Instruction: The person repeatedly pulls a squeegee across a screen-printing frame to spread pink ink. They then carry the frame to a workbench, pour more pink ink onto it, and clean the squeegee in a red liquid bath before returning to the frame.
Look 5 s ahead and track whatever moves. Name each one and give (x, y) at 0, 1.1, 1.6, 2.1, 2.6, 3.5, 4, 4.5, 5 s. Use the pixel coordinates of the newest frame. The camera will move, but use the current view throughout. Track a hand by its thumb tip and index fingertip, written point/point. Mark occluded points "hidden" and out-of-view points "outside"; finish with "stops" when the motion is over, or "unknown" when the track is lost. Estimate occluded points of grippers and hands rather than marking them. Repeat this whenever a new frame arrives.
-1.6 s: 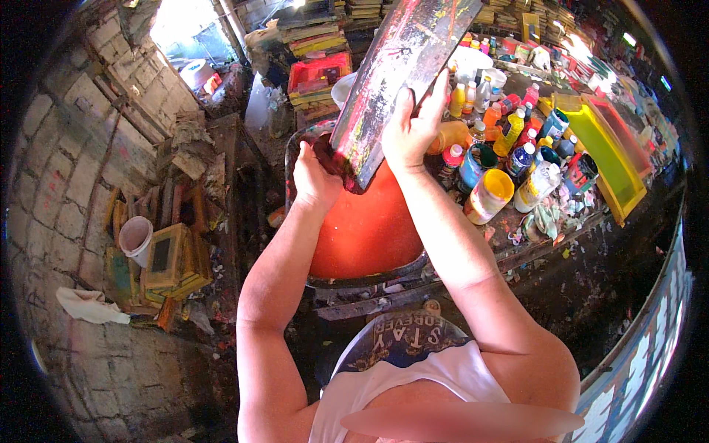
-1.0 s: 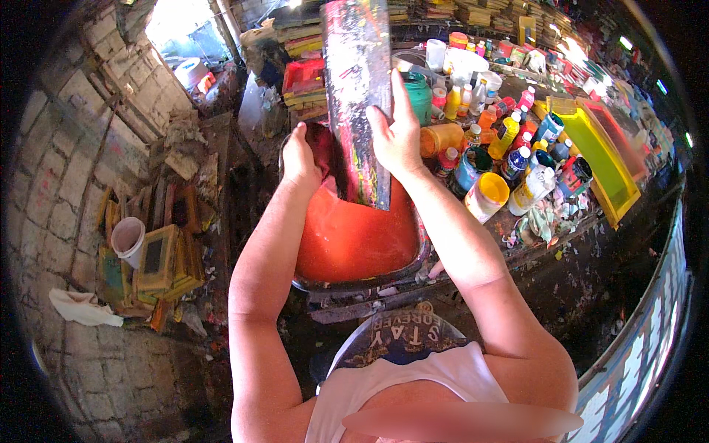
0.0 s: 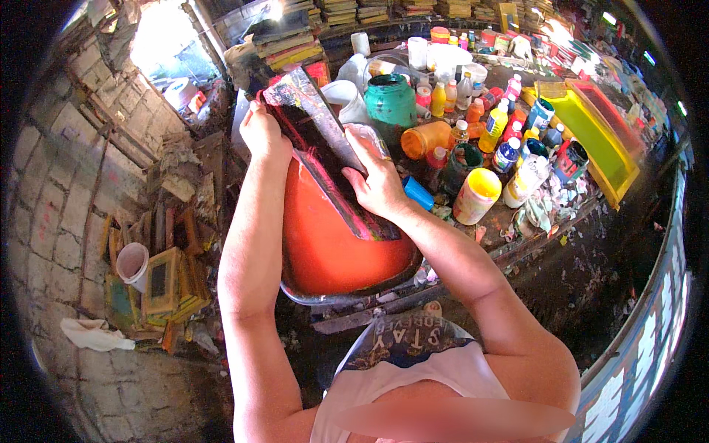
paint-stained squeegee: (330, 153) (349, 98) (338, 167) (337, 168) (337, 149) (337, 166) (339, 143) (351, 114) (461, 91)
dark red sponge: (273, 111) (335, 206) (291, 177) (320, 166) (314, 156) (307, 100) (320, 113) (342, 195) (328, 219)
left hand: (254, 99)/(267, 92) (324, 178)/(331, 181) (275, 167)/(287, 162) (328, 149)/(321, 133) (317, 138)/(315, 141) (283, 91)/(271, 82) (299, 106)/(316, 119) (327, 186)/(333, 181) (339, 223)/(332, 193)
right hand: (347, 170)/(349, 128) (361, 102)/(391, 67) (372, 147)/(355, 140) (365, 158)/(349, 152) (349, 146)/(359, 112) (346, 168)/(346, 126) (353, 148)/(368, 109) (367, 113)/(390, 78) (477, 77)/(515, 51)

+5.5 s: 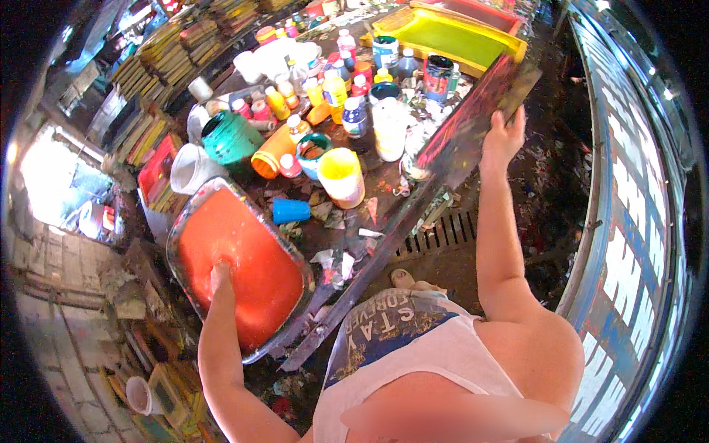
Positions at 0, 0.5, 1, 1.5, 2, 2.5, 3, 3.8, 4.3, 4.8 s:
paint-stained squeegee: (476, 122) (429, 159) (426, 161) (432, 157) stops
left hand: (225, 258)/(227, 266) (228, 266)/(212, 248) (225, 273)/(219, 273) (226, 246)/(234, 247) (246, 243)/(242, 245) (241, 245)/(237, 239) (244, 293)/(242, 282) (254, 307)/(255, 303) (246, 301)/(249, 298) (254, 274)/(253, 270)
right hand: (495, 111)/(515, 101) (436, 155)/(451, 144) (440, 166)/(448, 154) (466, 169)/(465, 159) (471, 191)/(469, 178) (456, 208)/(450, 192) (347, 251)/(321, 245) (285, 270)/(286, 269) (281, 265)/(284, 263) (283, 260)/(285, 258)

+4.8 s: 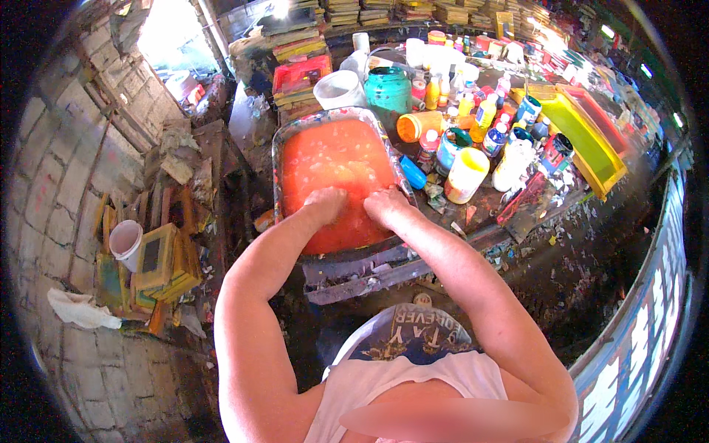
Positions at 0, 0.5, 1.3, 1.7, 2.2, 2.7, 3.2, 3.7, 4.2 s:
dark red sponge: hidden hidden (334, 204) (346, 199) (310, 168) (283, 135) (253, 96) outside (647, 173)
left hand: (338, 205)/(336, 202) (323, 219)/(326, 216) (325, 212)/(330, 205) (342, 210)/(340, 205) (322, 170)/(310, 171) (278, 151)/(271, 156) (262, 75)/(260, 79) (466, 6)/(445, 2) (647, 181)/(644, 174)
right hand: (375, 209)/(375, 209) (374, 208)/(375, 209) (365, 205)/(364, 206) (369, 203)/(368, 200) (377, 181)/(373, 171) (542, 241)/(541, 234) (611, 298)/(613, 293) (629, 289)/(631, 283) (647, 270)/(648, 266)

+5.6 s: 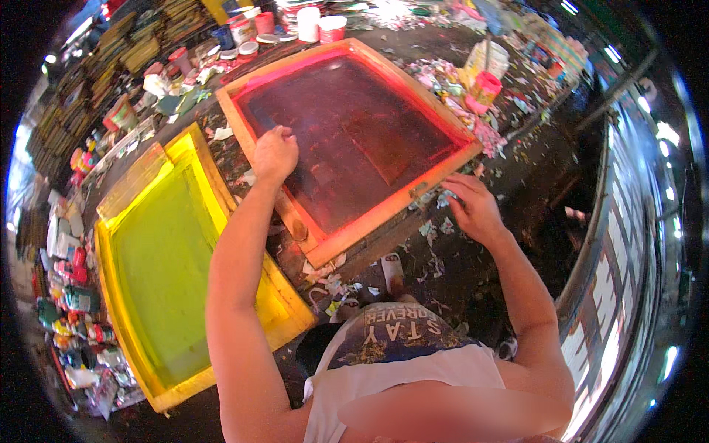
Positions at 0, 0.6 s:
dark red sponge: (382, 144) (371, 120)
left hand: (293, 139)/(288, 132) (262, 175)/(250, 165)
right hand: (451, 199)/(445, 185) (359, 132)/(349, 118)

